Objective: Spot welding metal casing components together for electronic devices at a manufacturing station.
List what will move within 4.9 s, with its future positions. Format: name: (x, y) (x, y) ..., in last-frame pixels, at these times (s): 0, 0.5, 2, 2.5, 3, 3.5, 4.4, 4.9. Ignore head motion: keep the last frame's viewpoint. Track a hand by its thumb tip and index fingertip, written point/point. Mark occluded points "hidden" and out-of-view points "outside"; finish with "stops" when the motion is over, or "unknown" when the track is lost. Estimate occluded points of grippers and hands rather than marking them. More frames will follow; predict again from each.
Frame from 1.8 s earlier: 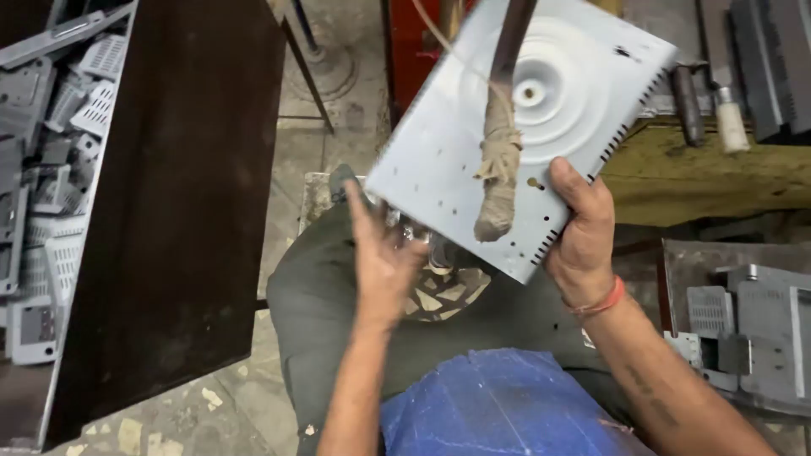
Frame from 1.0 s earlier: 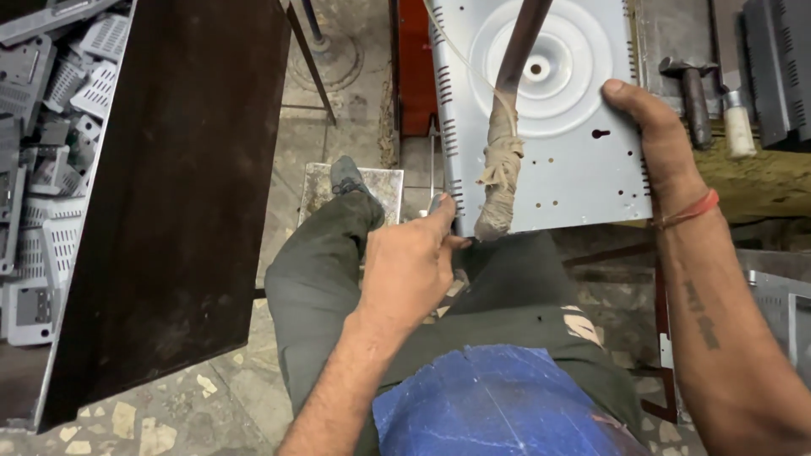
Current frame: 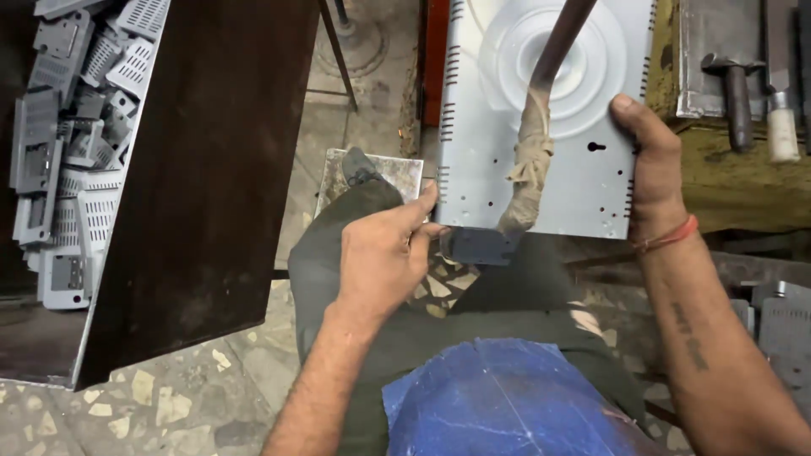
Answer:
gray metal casing with embossed rings: (545, 108) (504, 104) (522, 209) (589, 197) (591, 177) (603, 159) (515, 321) (399, 178)
left hand: (422, 228)/(433, 186) (385, 213)/(388, 165) (488, 234)/(464, 155) (495, 252)/(485, 159) (486, 251)/(480, 155) (472, 204)/(469, 144) (401, 312)/(404, 314) (475, 196)/(442, 192)
right hand: (619, 100)/(571, 83) (585, 100)/(550, 92) (506, 254)/(505, 180) (532, 259)/(536, 193) (543, 248)/(534, 190) (555, 233)/(538, 177) (755, 291)/(652, 196) (504, 263)/(520, 204)

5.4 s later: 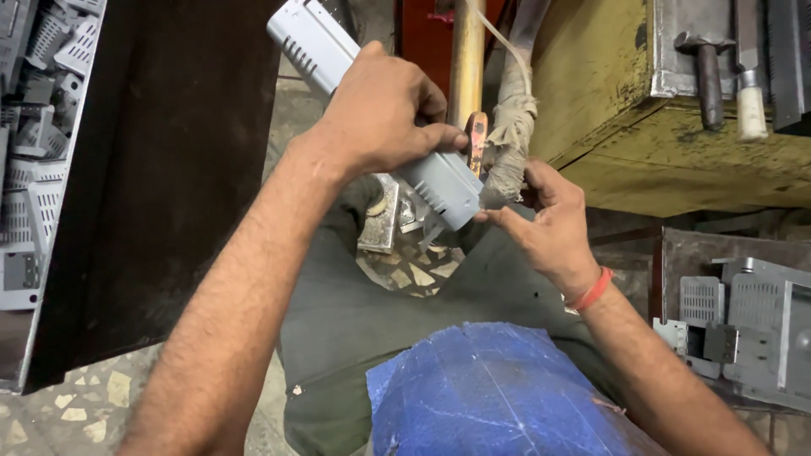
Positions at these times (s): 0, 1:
right hand: (489, 213)/(494, 175) (509, 195)/(506, 169)

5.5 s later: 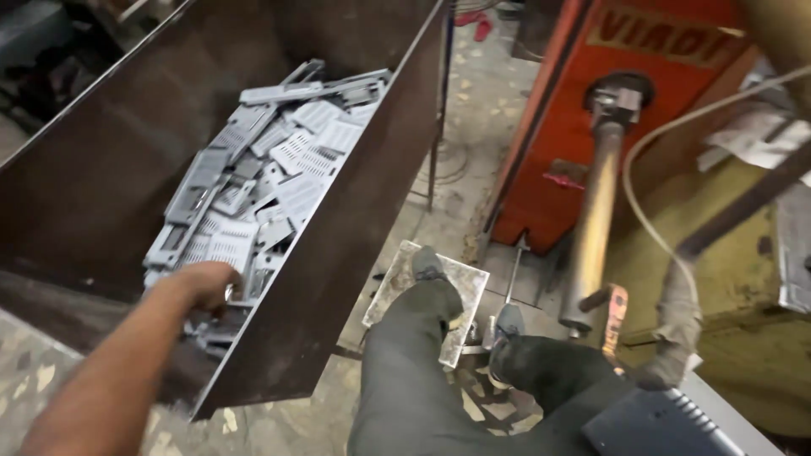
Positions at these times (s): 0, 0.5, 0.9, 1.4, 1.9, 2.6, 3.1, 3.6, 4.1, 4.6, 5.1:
gray metal casing with embossed rings: hidden (779, 368) (718, 287) (624, 321) (641, 329) (652, 268) (659, 252) (665, 256) (667, 257) (679, 257) (672, 260)
slotted gray metal end panel: (228, 301) (303, 326) (375, 350) (484, 386) (524, 369) (542, 296) (548, 264) (551, 260) hidden hidden hidden

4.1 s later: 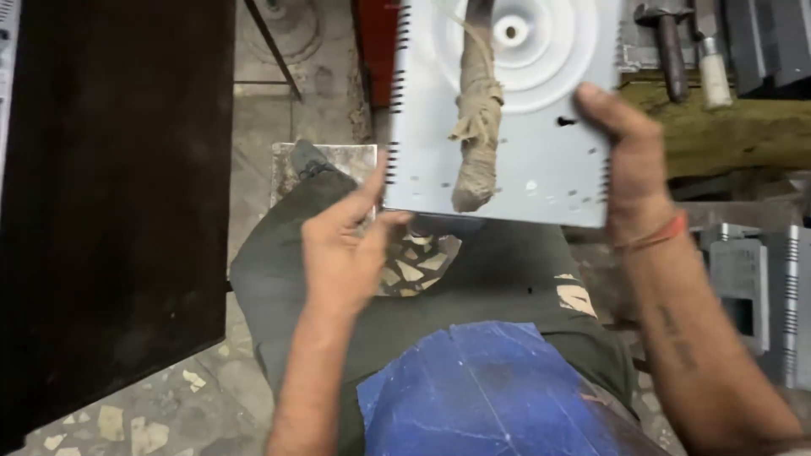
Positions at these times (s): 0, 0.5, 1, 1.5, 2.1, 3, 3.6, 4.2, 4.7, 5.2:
gray metal casing with embossed rings: (504, 89) (518, 84) (509, 90) (482, 95) (442, 92) (444, 141) (528, 177) (536, 167) (538, 142) (562, 172)
slotted gray metal end panel: hidden hidden hidden hidden hidden (421, 242) (409, 219) (412, 209) (413, 192) (426, 231)
left hand: (389, 213)/(382, 153) (412, 217)/(425, 165) (413, 210)/(423, 165) (373, 218)/(384, 169) (353, 215)/(331, 159) (401, 212)/(373, 156) (440, 239)/(410, 148) (443, 242)/(421, 144) (432, 222)/(410, 137) (408, 214)/(402, 153)
right hand: (582, 95)/(550, 90) (596, 73)/(564, 63) (586, 78)/(543, 58) (553, 93)/(509, 72) (515, 98)/(479, 91) (504, 185)/(480, 184) (492, 243)/(493, 167) (503, 232)/(486, 172) (508, 214)/(481, 164) (516, 243)/(498, 184)

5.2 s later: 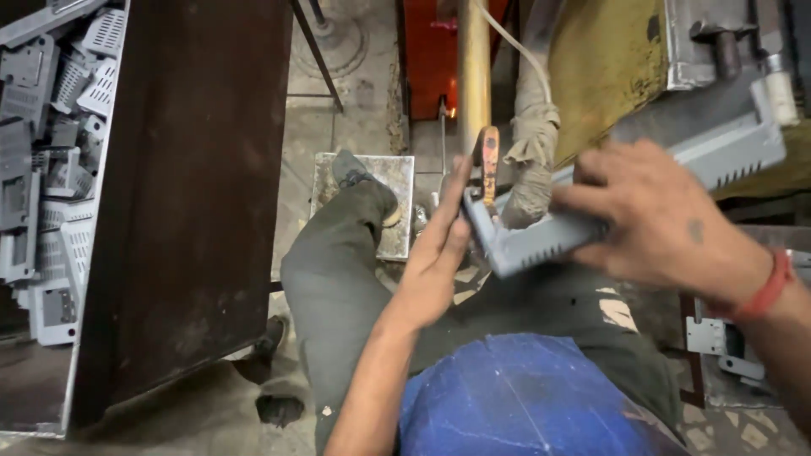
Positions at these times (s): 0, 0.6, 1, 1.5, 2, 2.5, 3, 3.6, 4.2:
gray metal casing with embossed rings: (627, 184) (495, 335) (421, 268) (395, 153) (405, 130) (400, 137) (414, 140) (416, 230) (506, 313)
slotted gray metal end panel: (482, 238) (528, 339) (543, 314) hidden hidden hidden hidden (525, 265) (567, 363)
left hand: (468, 221)/(461, 162) (391, 359)/(394, 351) (474, 273)/(450, 270) (468, 172)/(444, 158) (473, 162)/(446, 146) (469, 172)/(437, 158) (478, 165)/(456, 152) (449, 222)/(431, 223) (437, 321)/(427, 318)
right hand: (571, 253)/(556, 194) outside/(716, 181) (536, 350)/(533, 255) (498, 252)/(515, 192) (503, 233)/(516, 185) (508, 238)/(519, 189) (524, 214)/(524, 186) (524, 242)/(513, 207) (649, 338)/(671, 313)

